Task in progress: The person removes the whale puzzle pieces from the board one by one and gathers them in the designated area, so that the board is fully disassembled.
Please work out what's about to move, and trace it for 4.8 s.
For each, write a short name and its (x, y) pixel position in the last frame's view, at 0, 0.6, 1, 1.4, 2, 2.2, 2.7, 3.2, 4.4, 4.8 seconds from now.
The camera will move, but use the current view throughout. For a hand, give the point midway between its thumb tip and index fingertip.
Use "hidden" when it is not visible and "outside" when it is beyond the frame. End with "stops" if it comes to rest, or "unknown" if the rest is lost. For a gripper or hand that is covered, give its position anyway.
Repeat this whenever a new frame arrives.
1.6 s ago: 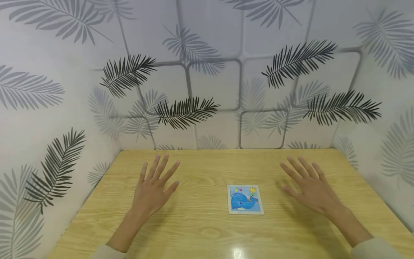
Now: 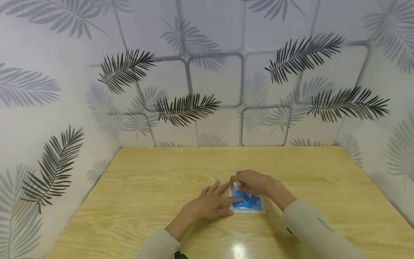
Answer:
pale blue corner puzzle piece: (237, 188) (236, 188) (236, 190) (240, 187) (269, 188) (271, 190) stops
right hand: (234, 185) (234, 185) (235, 186) (241, 181) (266, 183) (267, 185) (259, 181) (240, 184) (244, 184) (243, 186)

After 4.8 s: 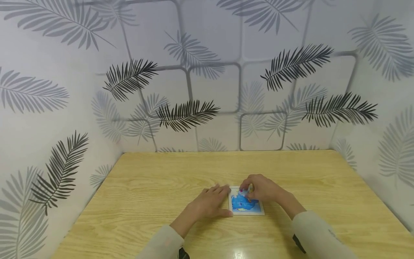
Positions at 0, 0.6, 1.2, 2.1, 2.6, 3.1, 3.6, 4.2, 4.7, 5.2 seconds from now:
puzzle piece with pink spot: (244, 192) (257, 185) (284, 189) hidden hidden hidden (285, 191) stops
puzzle piece with yellow sun: (253, 191) (253, 191) (253, 191) (253, 192) (254, 190) (258, 189) (290, 187) (300, 190) stops
right hand: (241, 189) (255, 181) (282, 186) (252, 186) (250, 189) (256, 183) (288, 183) (295, 187) (260, 186) (235, 194)

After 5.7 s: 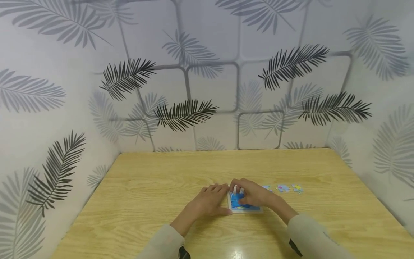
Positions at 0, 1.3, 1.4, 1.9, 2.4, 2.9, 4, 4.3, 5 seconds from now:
blue whale head puzzle piece: (237, 196) (271, 195) (272, 197) (272, 200) stops
blue cross-shaped puzzle piece: (244, 198) (244, 198) (244, 198) (244, 198) (244, 198) (243, 198) (249, 193) (264, 191) (288, 200)
right hand: (233, 191) (266, 192) (268, 194) (268, 197) (264, 192) (241, 191) (247, 187) (262, 185) (283, 194)

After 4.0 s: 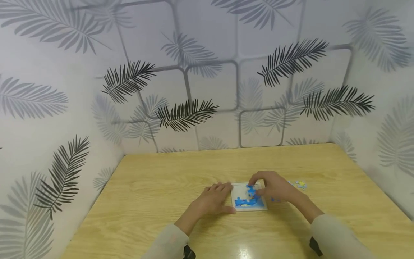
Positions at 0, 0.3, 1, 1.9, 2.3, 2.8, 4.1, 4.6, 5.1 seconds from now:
blue cross-shaped puzzle piece: (252, 191) (267, 188) (291, 197) hidden hidden hidden (291, 197) stops
whale tail puzzle piece: (257, 197) (257, 197) (257, 197) (255, 196) (255, 195) (257, 190) (305, 195) stops
right hand: (250, 185) (265, 183) (287, 191) (251, 191) (250, 191) (255, 187) (299, 192) (296, 185) (252, 189)

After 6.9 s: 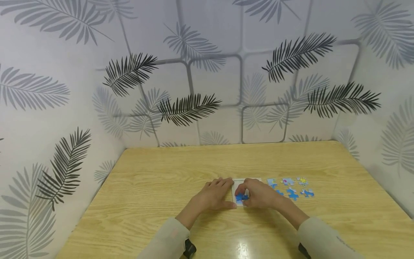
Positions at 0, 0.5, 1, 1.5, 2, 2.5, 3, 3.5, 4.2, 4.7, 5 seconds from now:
whale chin corner puzzle piece: (241, 198) (252, 187) (278, 200) (279, 206) stops
whale belly puzzle piece: (250, 199) (250, 199) (250, 199) (250, 199) (250, 199) (250, 199) (250, 198) (249, 198) (249, 197) (252, 194) (269, 194)
right hand: (238, 195) (250, 184) (274, 195) (276, 201) (277, 201) (264, 189) (245, 194) (244, 195) (245, 195) (249, 189) (264, 189)

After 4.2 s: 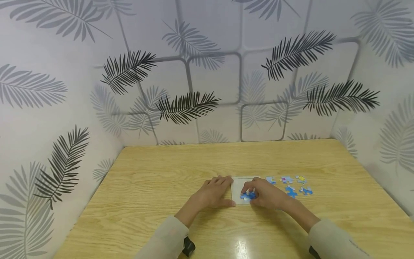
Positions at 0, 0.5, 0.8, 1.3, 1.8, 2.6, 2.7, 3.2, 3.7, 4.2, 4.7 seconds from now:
whale belly puzzle piece: (248, 196) (251, 192) (268, 192) (291, 200) (298, 205) stops
two-tone blue corner puzzle piece: (258, 196) (258, 196) (258, 196) (258, 196) (258, 196) (258, 196) (257, 196) (257, 195) (259, 193) (285, 192) (313, 203)
right hand: (244, 193) (248, 188) (263, 188) (287, 196) (292, 201) (261, 190) (256, 191) (252, 192) (255, 188) (278, 188) (305, 197)

